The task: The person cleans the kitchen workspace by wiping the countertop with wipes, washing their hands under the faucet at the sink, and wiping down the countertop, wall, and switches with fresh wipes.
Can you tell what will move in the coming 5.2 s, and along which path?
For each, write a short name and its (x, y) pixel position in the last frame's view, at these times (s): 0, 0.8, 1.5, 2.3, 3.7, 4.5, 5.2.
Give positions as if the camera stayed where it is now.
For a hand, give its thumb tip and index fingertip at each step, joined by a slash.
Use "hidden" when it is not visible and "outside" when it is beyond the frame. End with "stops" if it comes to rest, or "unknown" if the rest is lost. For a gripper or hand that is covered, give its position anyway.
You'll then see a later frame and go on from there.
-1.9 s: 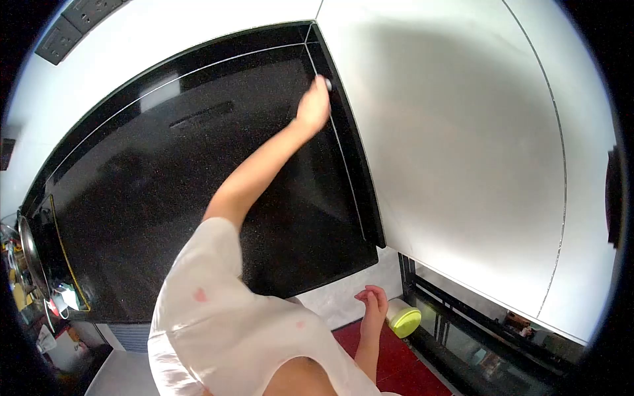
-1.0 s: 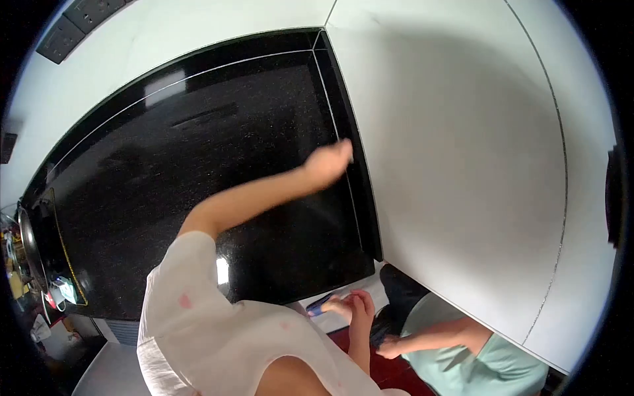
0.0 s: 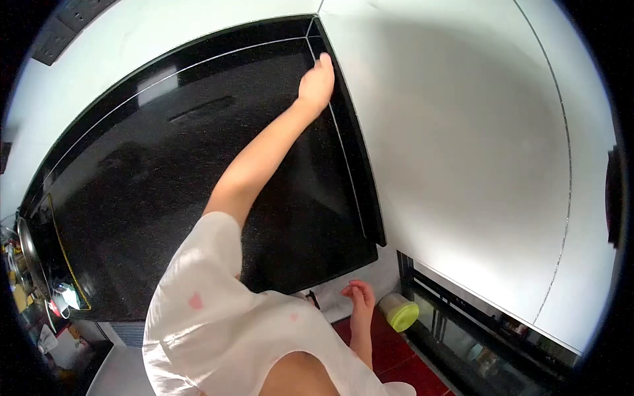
small crumpled white wipe: hidden hidden (148, 110) (33, 175) (177, 57) (321, 21) (361, 131)
left hand: (328, 73)/(324, 68) (362, 185)/(360, 181) (151, 114)/(144, 107) (34, 177)/(32, 177) (170, 63)/(175, 55) (315, 20)/(320, 16) (357, 130)/(366, 127)
right hand: (355, 287)/(350, 283) (349, 300)/(346, 294) (335, 306)/(332, 300) (197, 325)/(198, 320) (329, 309)/(324, 306) (378, 308)/(375, 306) (368, 316)/(364, 314)

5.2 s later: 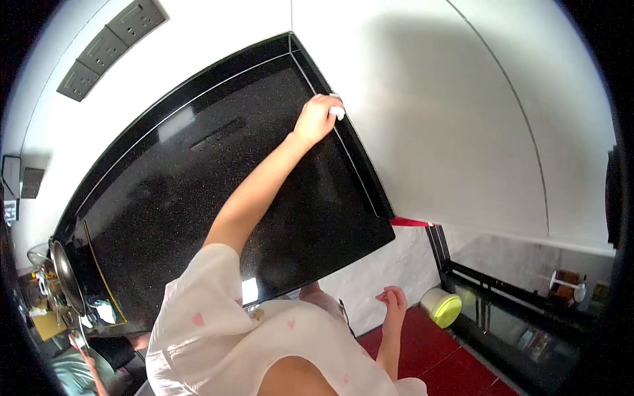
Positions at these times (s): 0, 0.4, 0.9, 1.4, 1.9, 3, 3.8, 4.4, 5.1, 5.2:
small crumpled white wipe: (337, 110) (390, 211) (391, 233) (385, 210) (389, 210) (361, 311) (210, 282) (224, 263) (213, 270) (213, 271)
left hand: (333, 110)/(339, 106) (382, 212)/(394, 210) (376, 246)/(382, 238) (373, 223)/(373, 217) (375, 224)/(376, 217) (357, 305)/(365, 296) (201, 287)/(204, 278) (170, 249)/(156, 231) (145, 258)/(150, 265) (144, 261)/(150, 266)
right hand: (390, 292)/(385, 291) (391, 311)/(386, 309) (385, 323)/(381, 321) (381, 328)/(377, 325) (381, 331)/(377, 328) (369, 316)/(372, 300) (221, 276)/(220, 265) (228, 259)/(230, 250) (218, 266)/(220, 256) (217, 267)/(219, 257)

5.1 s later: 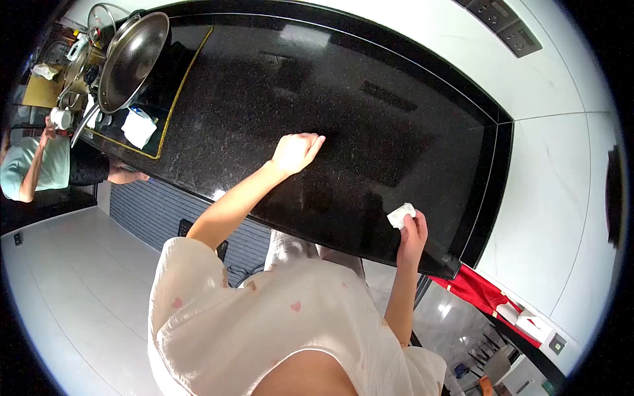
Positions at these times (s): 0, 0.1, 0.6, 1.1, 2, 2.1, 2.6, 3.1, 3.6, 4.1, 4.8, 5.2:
small crumpled white wipe: (400, 215) (400, 215) (378, 205) (306, 168) (153, 173) (133, 160) (121, 126) stops
folded white wipe: hidden hidden hidden hidden hidden (89, 116) (89, 116) (89, 116) (84, 116) (87, 158) (110, 156) (109, 151)
left hand: (322, 139)/(312, 146) (323, 140)/(313, 148) (291, 149)/(284, 156) (238, 169)/(230, 177) (132, 183)/(135, 178) (114, 167)/(118, 164) (106, 131)/(103, 127) (108, 130)/(109, 125) (85, 124)/(84, 122) (88, 161)/(90, 149) (106, 153)/(109, 151) (107, 146)/(110, 145)
right hand: (409, 216)/(409, 209) (409, 216)/(409, 209) (384, 205)/(383, 198) (294, 171)/(299, 164) (150, 178)/(148, 168) (138, 161)/(135, 151) (130, 127)/(131, 126) (129, 131)/(126, 125) (123, 136)/(122, 130) (91, 151)/(94, 141) (115, 164)/(118, 149) (131, 151)/(138, 141)

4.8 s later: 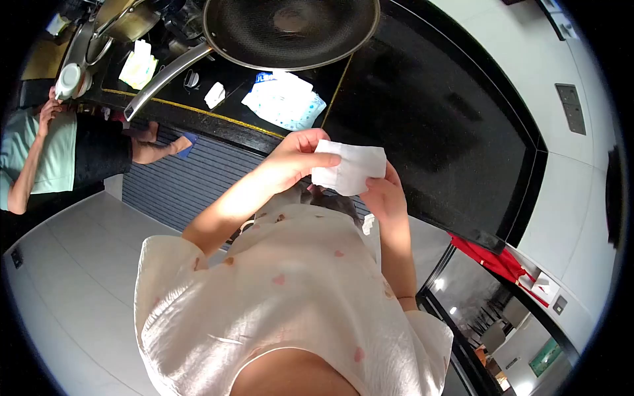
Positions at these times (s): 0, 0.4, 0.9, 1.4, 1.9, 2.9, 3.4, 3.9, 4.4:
folded white wipe: (349, 166) (357, 160) (358, 150) (349, 158) (352, 155) (351, 133) (343, 151) (362, 165) (417, 185)
left hand: (334, 157)/(330, 153) (349, 149)/(347, 147) (344, 134)/(350, 132) (353, 139)/(355, 137) (352, 144)/(355, 138) (351, 149)/(355, 144) (342, 160)/(343, 138) (362, 177)/(365, 154) (414, 196)/(424, 180)
right hand: (367, 182)/(361, 155) (380, 162)/(388, 149) (382, 158)/(384, 152) (364, 158)/(356, 153) (363, 159)/(359, 158) (416, 185)/(412, 179) (458, 203)/(455, 198) (453, 203)/(451, 198) (475, 218)/(472, 213)

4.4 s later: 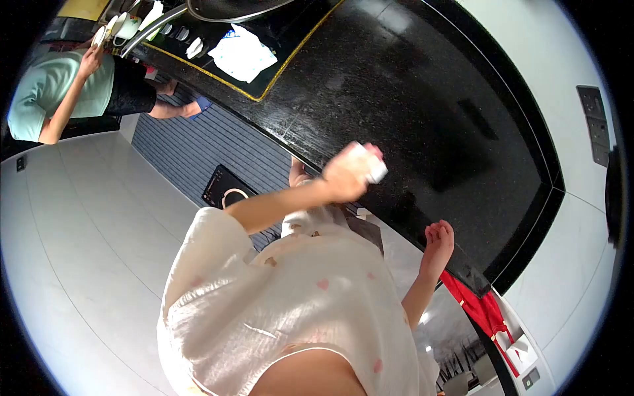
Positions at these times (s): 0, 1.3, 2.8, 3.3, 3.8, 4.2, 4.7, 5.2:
folded white wipe: (369, 163) (399, 113) (380, 15) outside outside outside (470, 62) (427, 39)
left hand: (364, 177)/(380, 161) (391, 125)/(405, 111) (389, 25)/(390, 8) outside (398, 8)/outside outside (466, 69)/(472, 62) (426, 49)/(431, 35)
right hand: (444, 229)/(441, 221) (429, 217)/(426, 210) (442, 217)/(439, 212) (446, 214)/(442, 210) (446, 207)/(443, 203) (449, 220)/(447, 216) (456, 241)/(453, 236) (458, 246)/(456, 240)

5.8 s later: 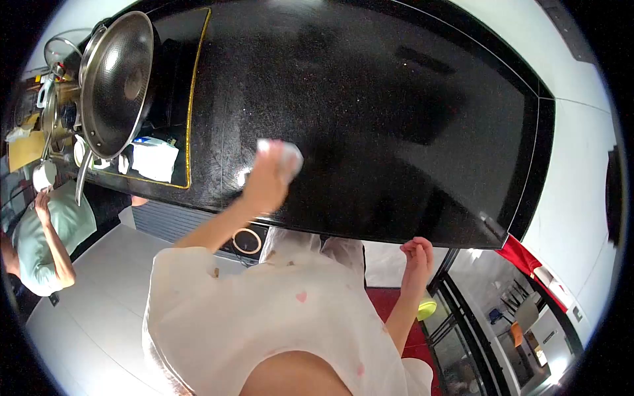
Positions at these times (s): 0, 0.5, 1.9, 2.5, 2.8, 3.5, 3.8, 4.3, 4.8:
folded white wipe: (282, 157) (355, 146) (447, 56) (451, 112) (338, 132) (403, 69) (418, 17) (457, 198) (481, 51)
left hand: (284, 175)/(286, 154) (353, 160)/(359, 141) (441, 70)/(440, 57) (446, 125)/(446, 114) (348, 148)/(341, 126) (409, 86)/(403, 62) (434, 27)/(416, 6) (452, 210)/(460, 204) (480, 63)/(486, 50)
right hand: (420, 245)/(415, 240) (437, 257)/(433, 252) (465, 233)/(462, 227) (489, 239)/(486, 234) (490, 237)/(487, 234) (498, 248)/(496, 244) (490, 247)/(488, 243) (482, 253)/(479, 249) (481, 257)/(480, 252)

